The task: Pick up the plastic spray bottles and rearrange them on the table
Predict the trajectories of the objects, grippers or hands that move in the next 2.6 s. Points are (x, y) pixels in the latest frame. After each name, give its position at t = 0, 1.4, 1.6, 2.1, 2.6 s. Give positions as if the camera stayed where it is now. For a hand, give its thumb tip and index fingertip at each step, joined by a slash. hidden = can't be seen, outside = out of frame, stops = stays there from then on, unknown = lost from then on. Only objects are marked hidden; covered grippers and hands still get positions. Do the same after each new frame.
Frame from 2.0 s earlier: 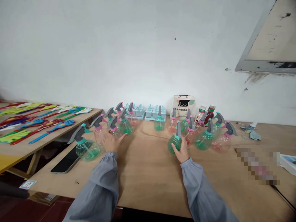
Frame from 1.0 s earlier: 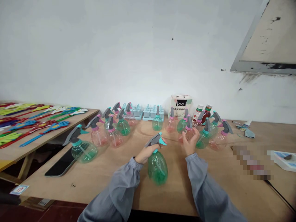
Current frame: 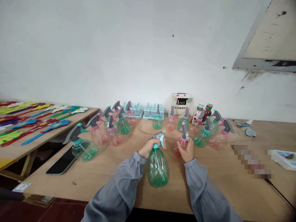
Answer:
green spray bottle with teal collar: (158, 165) (146, 157) (109, 154) (103, 151) (103, 148)
left hand: (161, 146)/(164, 144) (149, 140)/(152, 136) (112, 140)/(109, 139) (101, 135)/(93, 133) unknown

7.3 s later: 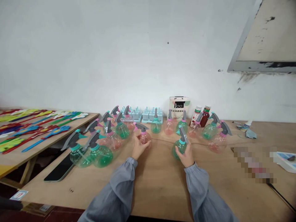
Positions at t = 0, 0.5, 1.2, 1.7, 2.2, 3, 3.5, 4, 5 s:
pink spray bottle: (145, 139) (143, 132) (140, 124) stops
green spray bottle with teal collar: (180, 149) (180, 149) (176, 149) (151, 153) (145, 161) (144, 166) (148, 171) (148, 170) (142, 156)
green spray bottle with teal collar: (155, 125) (155, 125) (155, 125) (155, 125) (161, 130) (172, 141) (177, 139) stops
right hand: (176, 146)/(183, 138) (176, 147)/(183, 138) (173, 149)/(179, 139) (160, 143)/(157, 139) unknown

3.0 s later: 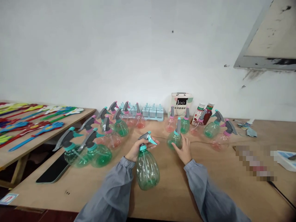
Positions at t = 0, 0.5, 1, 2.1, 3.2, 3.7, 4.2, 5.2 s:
green spray bottle with teal collar: (147, 168) (152, 173) (152, 173) (145, 157) (134, 129) stops
green spray bottle with teal collar: (175, 139) (181, 138) stops
pink spray bottle: (222, 141) (222, 141) (222, 141) (223, 141) (201, 157) (171, 159) (161, 172) hidden
left hand: (149, 141)/(153, 140) (156, 144)/(158, 146) (155, 147)/(159, 147) (147, 138)/(149, 135) (137, 121)/(128, 118) (179, 155)/(170, 137) (165, 143)/(171, 144) unknown
right hand: (173, 142)/(180, 133) (188, 142)/(197, 134) (226, 143)/(246, 144) (215, 138)/(232, 138) (193, 158)/(200, 149) (164, 162)/(170, 151) (195, 134)/(200, 130) (183, 139)/(188, 133)

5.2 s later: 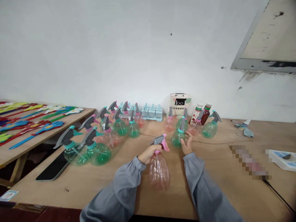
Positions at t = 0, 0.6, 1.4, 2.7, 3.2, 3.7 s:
green spray bottle with teal collar: (179, 138) (179, 137) (178, 137) (157, 159) (149, 170) (152, 172)
pink spray bottle: hidden (159, 169) (129, 143) (129, 140) stops
right hand: (181, 139)/(186, 132) (178, 139)/(184, 132) (177, 139)/(184, 133) (165, 152)/(167, 142) (164, 123)/(173, 119) unknown

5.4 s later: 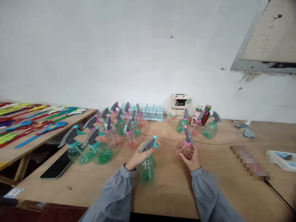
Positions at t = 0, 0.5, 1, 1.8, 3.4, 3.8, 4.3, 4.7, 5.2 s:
green spray bottle with teal collar: (147, 166) (120, 158) (120, 155) stops
pink spray bottle: hidden (185, 150) (179, 154) (160, 160) (159, 171) (159, 169) (156, 157) (154, 145) (153, 137)
green spray bottle with pink collar: (183, 125) (183, 125) (183, 125) (183, 125) (188, 148) stops
left hand: (154, 149)/(157, 147) (122, 143)/(114, 139) (144, 158)/(136, 147) (164, 140)/(164, 135) (161, 149)/(167, 146) (161, 149)/(168, 145) (160, 144)/(162, 140) unknown

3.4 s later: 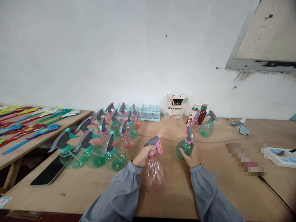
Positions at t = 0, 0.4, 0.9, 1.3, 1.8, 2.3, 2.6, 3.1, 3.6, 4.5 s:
pink spray bottle: (154, 173) (154, 171) (151, 158) (150, 146) (150, 137) (148, 120) stops
green spray bottle with pink collar: (185, 147) (185, 147) (185, 148) (185, 148) (184, 148) (180, 149) (180, 149) (170, 155) (167, 153) (167, 169)
left hand: (157, 150)/(164, 146) (157, 149)/(164, 145) (156, 144)/(158, 140) unknown
right hand: (180, 148)/(189, 141) (181, 148)/(189, 141) (181, 148)/(189, 141) (180, 148)/(188, 141) (179, 149)/(187, 141) (176, 150)/(183, 142) (175, 150)/(183, 142) (165, 159)/(172, 146) (173, 155)/(173, 148) (181, 151)/(178, 147)

